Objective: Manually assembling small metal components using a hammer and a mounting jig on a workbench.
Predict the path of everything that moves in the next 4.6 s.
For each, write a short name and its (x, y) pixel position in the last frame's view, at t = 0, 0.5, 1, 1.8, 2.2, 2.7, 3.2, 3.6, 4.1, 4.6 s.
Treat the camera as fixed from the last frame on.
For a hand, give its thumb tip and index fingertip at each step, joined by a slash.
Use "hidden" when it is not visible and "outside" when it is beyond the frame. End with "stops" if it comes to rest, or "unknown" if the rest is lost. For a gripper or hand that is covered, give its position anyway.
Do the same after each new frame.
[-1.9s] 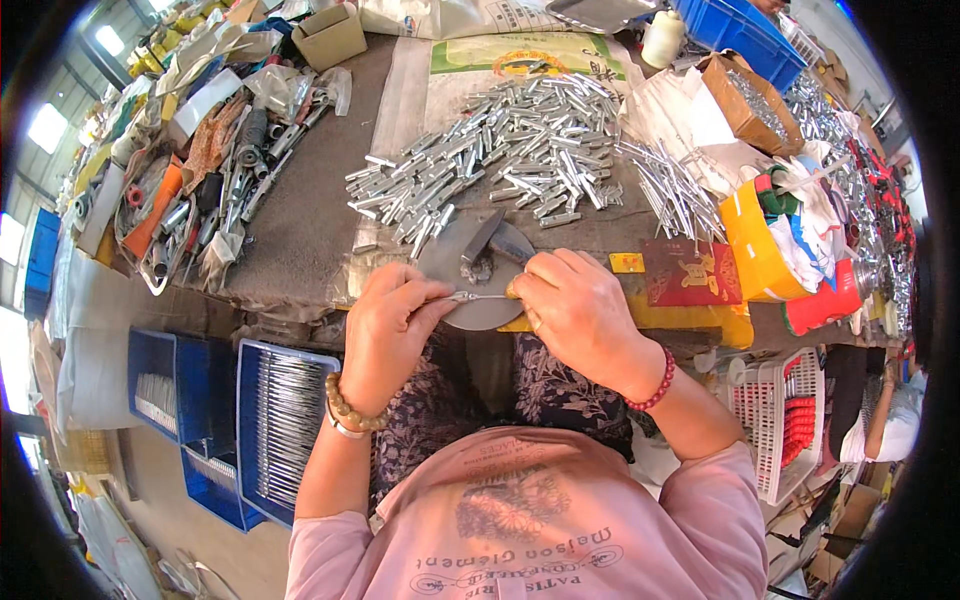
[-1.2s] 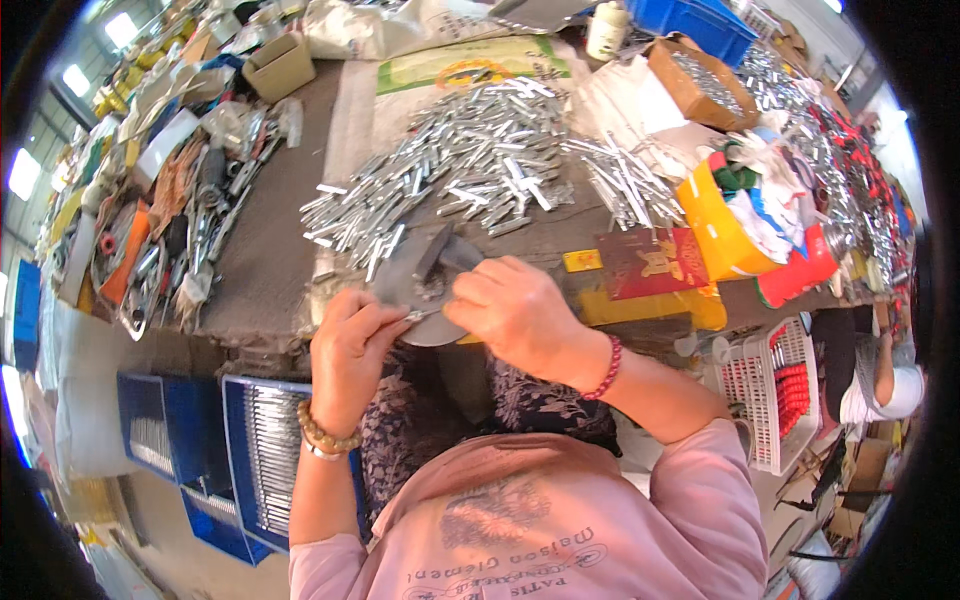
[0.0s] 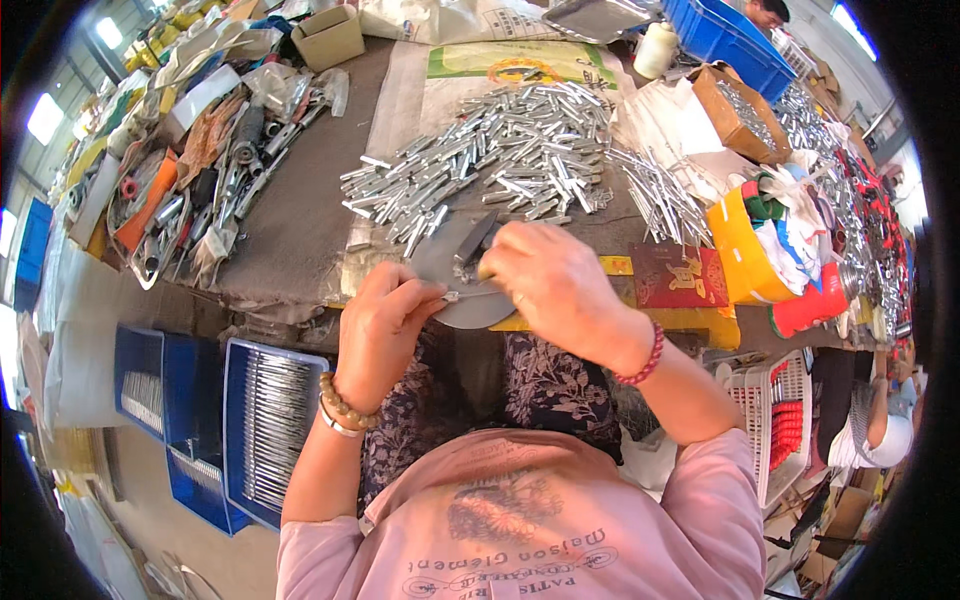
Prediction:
hammer with dark handle: (480, 240) hidden hidden (513, 285) (498, 287) (499, 273) (538, 260) stops
metal sleeve with thin rod attached: (456, 295) (454, 296) (450, 296) (461, 294) (459, 293) (460, 291) (462, 312) (458, 322) (318, 369) (257, 490)
left hand: (435, 306)/(433, 293) (439, 306)/(435, 293) (442, 305)/(435, 295) (437, 304)/(435, 290) (439, 306)/(434, 294) (438, 306)/(434, 289) (439, 310)/(439, 287) (437, 327)/(417, 284) (319, 373)/(292, 353) (251, 487)/(245, 484)
right hand: (510, 276)/(500, 270) (481, 287)/(476, 286) (467, 297)/(470, 293) (535, 306)/(518, 267) (521, 314)/(498, 285) (521, 297)/(497, 266) (507, 346)/(515, 334) (478, 392)/(478, 368) (478, 386)/(462, 354) (466, 388)/(449, 366)

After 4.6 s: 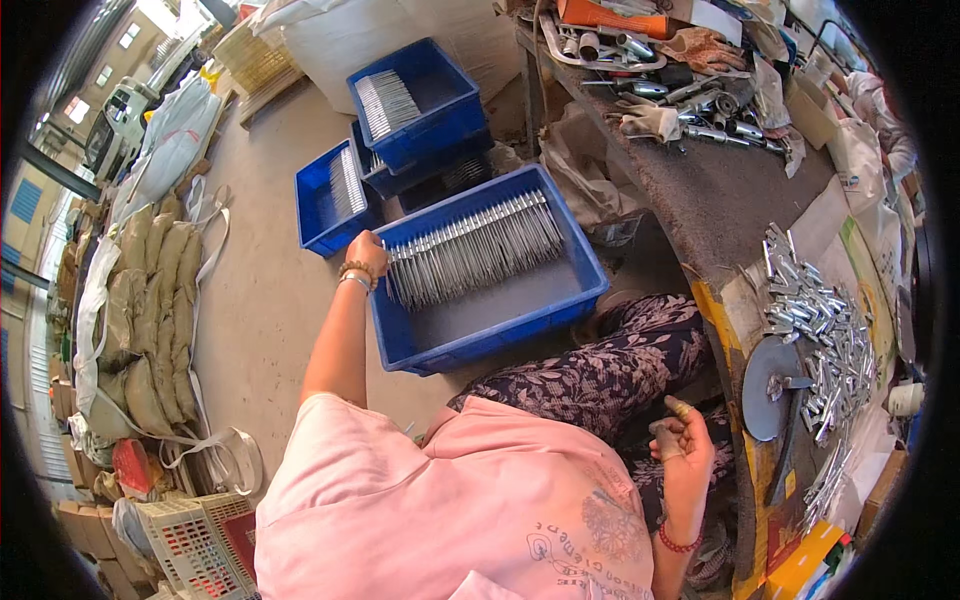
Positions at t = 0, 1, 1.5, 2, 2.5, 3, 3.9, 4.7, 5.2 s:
short silver metal sleeve: hidden hidden hidden (737, 260) (738, 365) (743, 373) (737, 379) stops
thin metal rod: hidden hidden hidden hidden hidden (802, 461) (746, 400) (741, 411) (741, 411)
left hand: (383, 251)/(380, 243) (564, 166)/(568, 160) (739, 256)/(765, 232) (725, 252)/(732, 243) (726, 352)/(739, 345) (735, 372)/(747, 363) (726, 376)/(742, 367) (725, 372)/(738, 365) (722, 367)/(739, 363)
right hand: (659, 429)/(666, 403) (639, 435)/(645, 409) (660, 454)/(673, 432) (778, 487)/(793, 478) (792, 491)/(816, 480) (792, 476)/(803, 473) (745, 430)/(754, 432) (808, 448)/(816, 442) (808, 450)/(816, 446)

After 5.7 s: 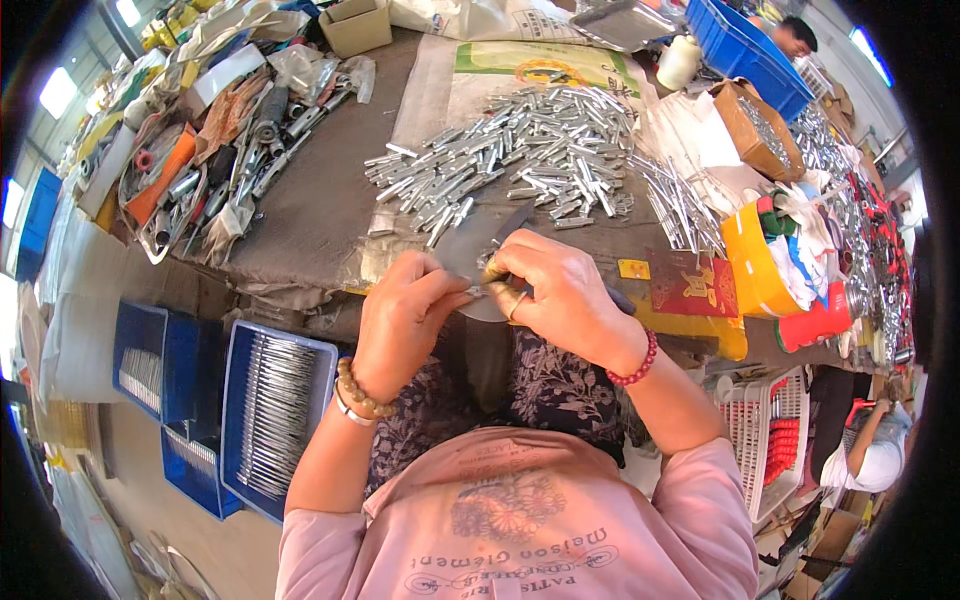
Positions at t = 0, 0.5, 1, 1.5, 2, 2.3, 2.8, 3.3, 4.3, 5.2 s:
hammer with dark handle: (513, 223) (513, 223) (513, 223) (513, 223) (550, 246) (556, 260) (519, 273) (547, 259) stops
short silver metal sleeve: (473, 291) (468, 293) (472, 290) (472, 286) (471, 287) (471, 288) (471, 288) (465, 297) (263, 385) (241, 467)
thin metal rod: (509, 298) (511, 299) (513, 295) (515, 292) (517, 289) (517, 290) (504, 286) (497, 323) (283, 405) hidden
left hand: (459, 300)/(458, 285) (458, 302)/(453, 288) (462, 299)/(458, 288) (462, 301)/(458, 286) (458, 299)/(454, 284) (454, 298)/(452, 283) (456, 298)/(452, 283) (450, 300)/(453, 276) (275, 397)/(255, 387) (234, 463)/(228, 463)
right hand: (502, 285)/(500, 274) (606, 236)/(604, 223) (499, 289)/(500, 278) (495, 288)/(491, 282) (571, 274)/(557, 233) (569, 293)/(542, 243) (549, 306)/(515, 266) (523, 343)/(530, 333) (493, 372)/(477, 343) (493, 372)/(478, 350)

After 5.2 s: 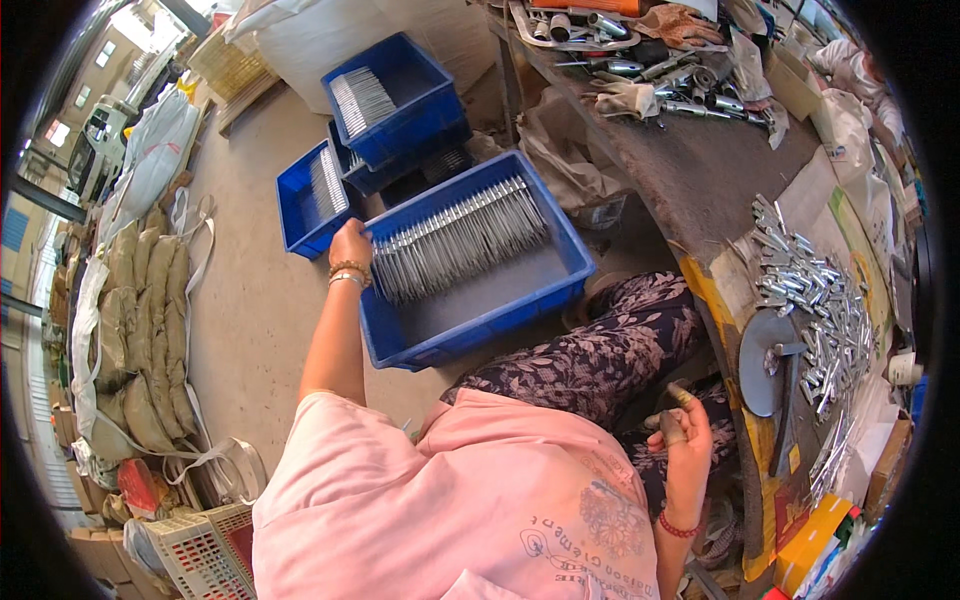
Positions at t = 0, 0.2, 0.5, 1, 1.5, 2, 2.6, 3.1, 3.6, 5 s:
short silver metal sleeve: hidden hidden hidden (749, 254) (735, 349) (741, 359) stops
thin metal rod: hidden hidden hidden hidden hidden (817, 441) (753, 385) (749, 384) (749, 388) hidden
left hand: (367, 232)/(360, 226) (399, 183)/(397, 184) (624, 195)/(625, 188) (738, 264)/(757, 254) (719, 340)/(743, 336) (727, 350)/(741, 341) (731, 358)/(742, 351) stops
right hand: (665, 415)/(669, 389) (662, 422)/(665, 394) (637, 414)/(638, 387) (716, 452)/(733, 429) (812, 447)/(822, 439) (807, 458)/(823, 446) (755, 415)/(759, 413) (755, 411)/(757, 410) (791, 413)/(794, 408) (753, 374)/(785, 331)

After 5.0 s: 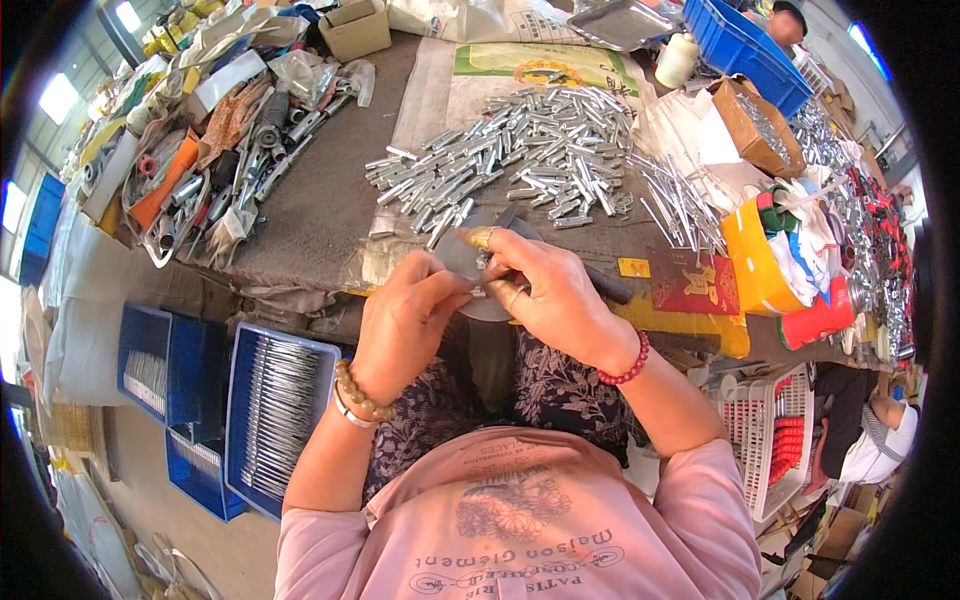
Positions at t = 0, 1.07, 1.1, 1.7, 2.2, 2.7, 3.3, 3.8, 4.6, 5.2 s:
hammer with dark handle: (597, 279) (559, 270) (551, 276) (551, 290) (563, 284) (539, 272) (544, 253) stops
short silver metal sleeve: (475, 292) (482, 288) (483, 291) (477, 293) (473, 292) (473, 294) (474, 298) (414, 307) (255, 463) hidden
thin metal rod: hidden (523, 285) (521, 288) (514, 291) (518, 291) (513, 293) (498, 343) (443, 372) hidden hidden
left hand: (460, 300)/(460, 291) (460, 297)/(460, 283) (462, 298)/(461, 283) (461, 303)/(457, 287) (457, 300)/(459, 284) (458, 303)/(459, 288) (453, 316)/(441, 274) (418, 335)/(386, 294) (262, 462)/(250, 459) (197, 397)/(200, 395)
right hand: (496, 285)/(468, 234) (560, 290)/(551, 253) (561, 297)/(547, 259) (558, 325)/(531, 281) (573, 312)/(552, 263) (554, 294)/(530, 253) (508, 376)/(504, 357) (490, 393)/(470, 349) (500, 372)/(482, 334) (499, 384)/(475, 361)

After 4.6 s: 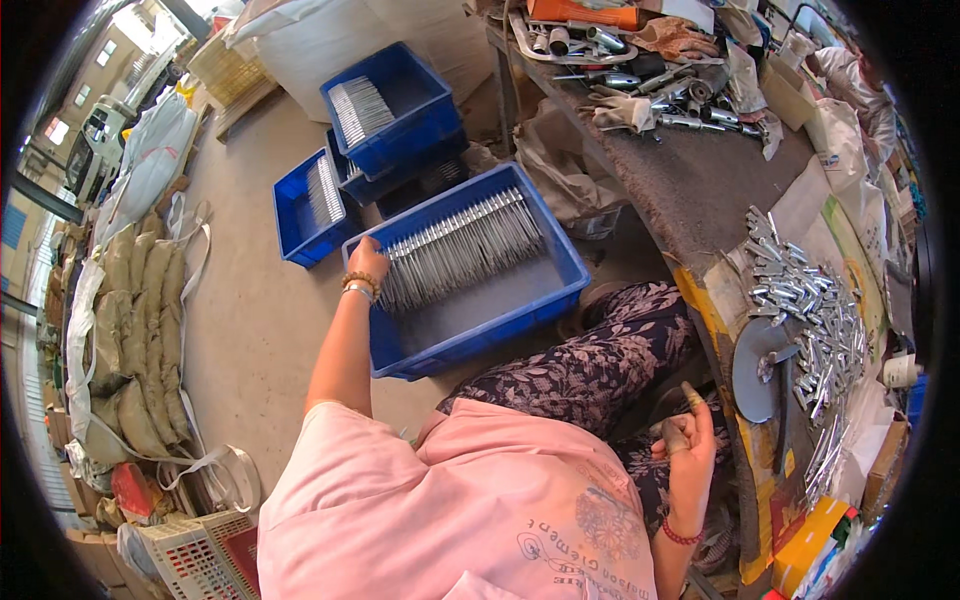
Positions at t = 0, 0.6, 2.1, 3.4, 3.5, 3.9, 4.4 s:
short silver metal sleeve: hidden hidden (731, 294) (734, 363) stops
thin metal rod: hidden hidden (808, 435) (744, 384) (743, 384) (740, 379) (745, 394)
left hand: (385, 258)/(377, 245) (430, 166)/(430, 167) (723, 303)/(737, 295) (723, 359)/(734, 350) stops
right hand: (668, 426)/(684, 390) (656, 432)/(661, 400) (800, 450)/(804, 451) (746, 414)/(753, 408) (746, 413)/(754, 405) (743, 408)/(747, 404) (807, 442)/(809, 442)

